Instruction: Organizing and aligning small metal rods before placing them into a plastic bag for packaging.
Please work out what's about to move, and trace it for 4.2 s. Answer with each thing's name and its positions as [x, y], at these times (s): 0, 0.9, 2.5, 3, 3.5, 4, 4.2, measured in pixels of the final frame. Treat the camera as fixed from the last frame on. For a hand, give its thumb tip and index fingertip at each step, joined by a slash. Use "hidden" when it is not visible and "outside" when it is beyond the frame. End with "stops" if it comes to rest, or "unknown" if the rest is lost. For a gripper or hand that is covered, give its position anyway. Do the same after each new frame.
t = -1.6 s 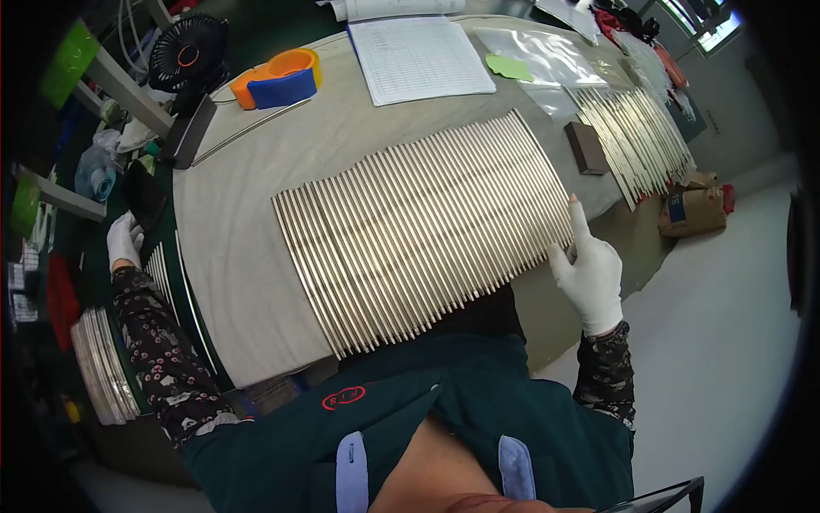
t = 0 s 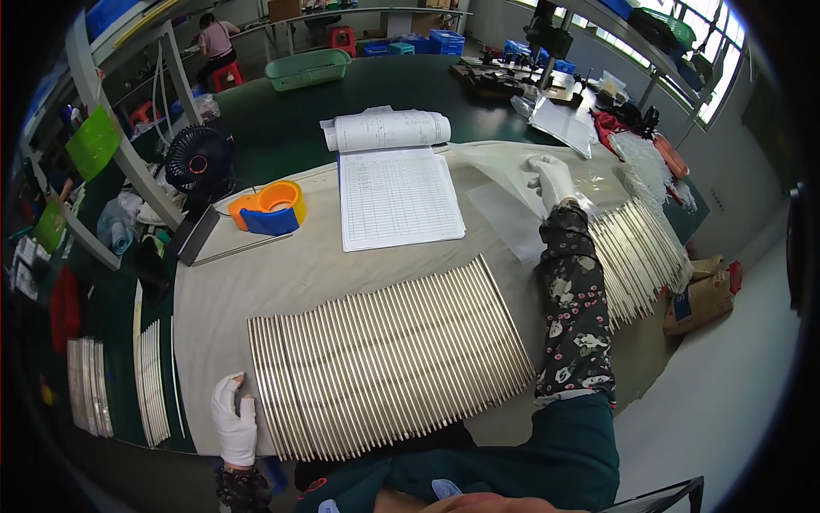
bundle of metal rods: [327, 376] [342, 372] [347, 395] [397, 381] [327, 283] [351, 297] [341, 297]
clear plastic bag: [519, 180] [473, 203] stops
left hand: [245, 402]/[238, 381] [308, 322]/[300, 299] [337, 442]/[376, 440] [398, 401]/[412, 367] [334, 342]/[338, 304] [365, 360]/[362, 304] [359, 331]/[335, 268]
right hand: [529, 159]/[527, 164] [334, 333]/[336, 291] [375, 460]/[354, 446] [403, 370]/[375, 411] [284, 343]/[264, 274] [298, 361]/[311, 279] [312, 354]/[319, 253]

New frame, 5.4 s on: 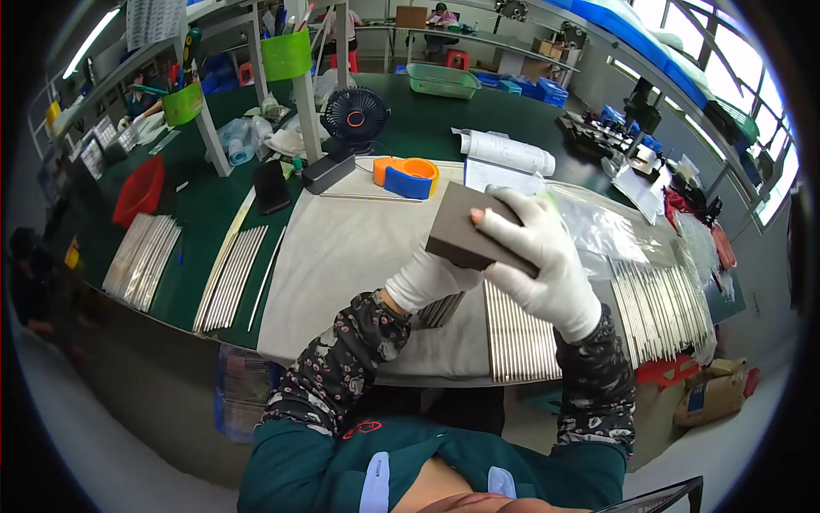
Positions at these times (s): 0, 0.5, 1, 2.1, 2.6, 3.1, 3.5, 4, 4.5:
bundle of metal rods: [443, 292] [452, 278] [457, 267] [457, 269] [461, 271] [460, 270] [461, 272] [453, 273] [470, 272]
dark brown block: [477, 231] [472, 214] [490, 268] hidden hidden hidden hidden hidden hidden
left hand: [483, 266]/[480, 223] [485, 278]/[483, 229] [488, 275]/[485, 233] [484, 261]/[475, 228] [484, 263]/[480, 234] [483, 258]/[478, 234] [485, 260]/[479, 230] [479, 247]/[474, 226] [492, 248]/[492, 228]
right hand: [508, 250]/[508, 200] [498, 223]/[494, 183] [486, 247]/[484, 210] [481, 249]/[488, 224] [487, 242]/[491, 225] [482, 245]/[486, 219] [475, 244]/[480, 227] [480, 235]/[494, 228] [494, 230]/[492, 217]

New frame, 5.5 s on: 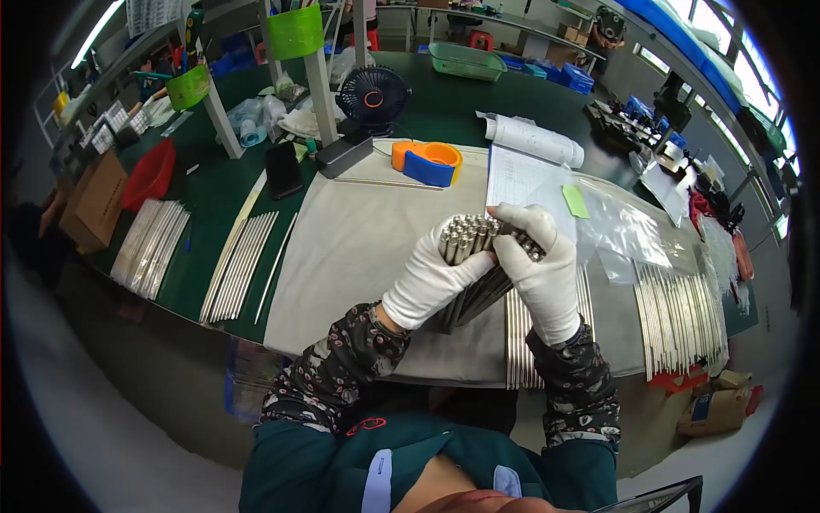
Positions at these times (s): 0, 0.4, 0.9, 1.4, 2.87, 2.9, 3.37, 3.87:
bundle of metal rods: [474, 269] [472, 270] [473, 271] [470, 272] [464, 279] [462, 281] [480, 264] [468, 287]
left hand: [491, 258]/[490, 231] [488, 256]/[487, 232] [486, 261]/[489, 232] [479, 256]/[484, 228] [482, 269]/[485, 250] [481, 270]/[484, 250] [455, 346]/[446, 324] [499, 367]/[517, 338]
right hand: [502, 245]/[495, 216] [489, 240]/[494, 221] [494, 241]/[494, 230] [487, 240]/[487, 222] [471, 242]/[461, 228] [470, 243]/[461, 229] [476, 223]/[480, 215] [491, 230]/[494, 232]

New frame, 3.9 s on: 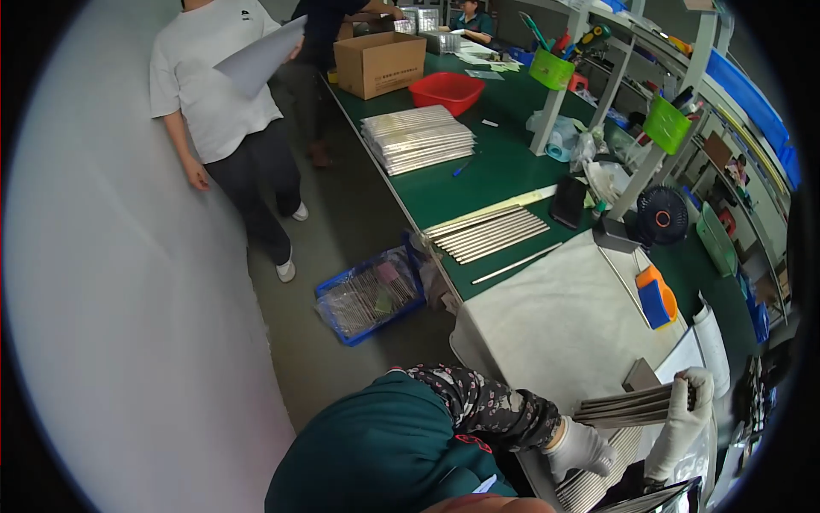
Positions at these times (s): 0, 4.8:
bundle of metal rods: [634, 407] [637, 453]
left hand: [563, 477]/[594, 471] [584, 447]/[621, 423]

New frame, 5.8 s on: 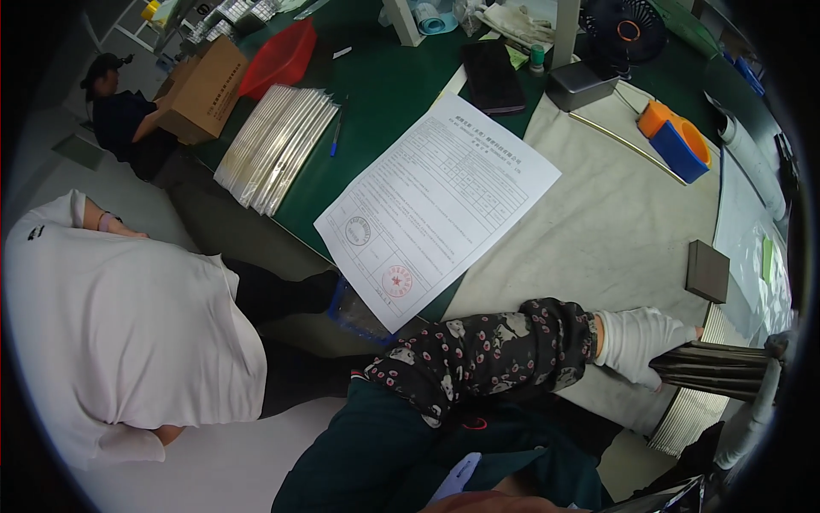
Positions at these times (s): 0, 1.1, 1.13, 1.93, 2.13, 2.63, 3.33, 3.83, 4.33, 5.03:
bundle of metal rods: [715, 368] [709, 280] [709, 278] [703, 301] [689, 291] [692, 269] [715, 275] [688, 307] [697, 337] [697, 345]
dark brown block: [707, 271] [707, 271] [707, 271] [744, 269] [764, 278] [774, 259] [743, 352] [742, 363] [740, 378] [740, 378]
left hand: [652, 387]/[695, 338] [708, 309]/[725, 245] [711, 312]/[727, 244] [707, 302]/[726, 261] [702, 290]/[721, 247] [705, 284]/[715, 238] [718, 287]/[729, 245] [718, 321]/[732, 282] [715, 351]/[726, 332] [721, 357]/[736, 313]
right hand: [770, 364]/[772, 347] [733, 265]/[738, 186] [738, 242]/[735, 176] [729, 331]/[766, 239] [744, 328]/[787, 242] [750, 302]/[780, 238] [736, 365]/[749, 370] [674, 309]/[696, 223] [707, 299]/[711, 277] [722, 272]/[716, 267]

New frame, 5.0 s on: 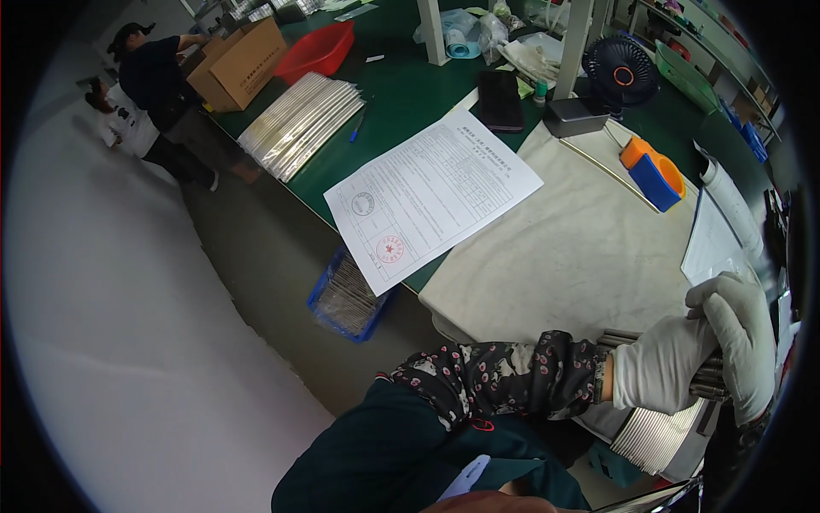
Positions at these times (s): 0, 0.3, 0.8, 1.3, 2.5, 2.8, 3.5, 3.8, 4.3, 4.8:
bundle of metal rods: [682, 367] [672, 369] [681, 360] [686, 356] [672, 293] [664, 286] [597, 350] [661, 333] [662, 305] [661, 298]
dark brown block: [709, 418] [709, 418] [709, 418] [709, 418] [709, 418] [709, 418] [709, 418] [709, 418] [709, 418] [713, 385]
left hand: [701, 381]/[718, 342] [699, 387]/[707, 370] [696, 372]/[711, 343] [696, 363]/[718, 322] [647, 325]/[659, 295] [636, 320]/[650, 277] [605, 362]/[611, 331] [690, 357]/[700, 319] [678, 325]/[697, 278] [677, 313]/[697, 268]
right hand: [710, 300]/[704, 298] [686, 331]/[696, 296] [708, 285]/[700, 279] [725, 292]/[720, 266] [665, 300]/[693, 263] [655, 294]/[673, 275] [588, 371]/[613, 346] [557, 385]/[564, 378] [642, 371]/[643, 360] [699, 390]/[721, 383]

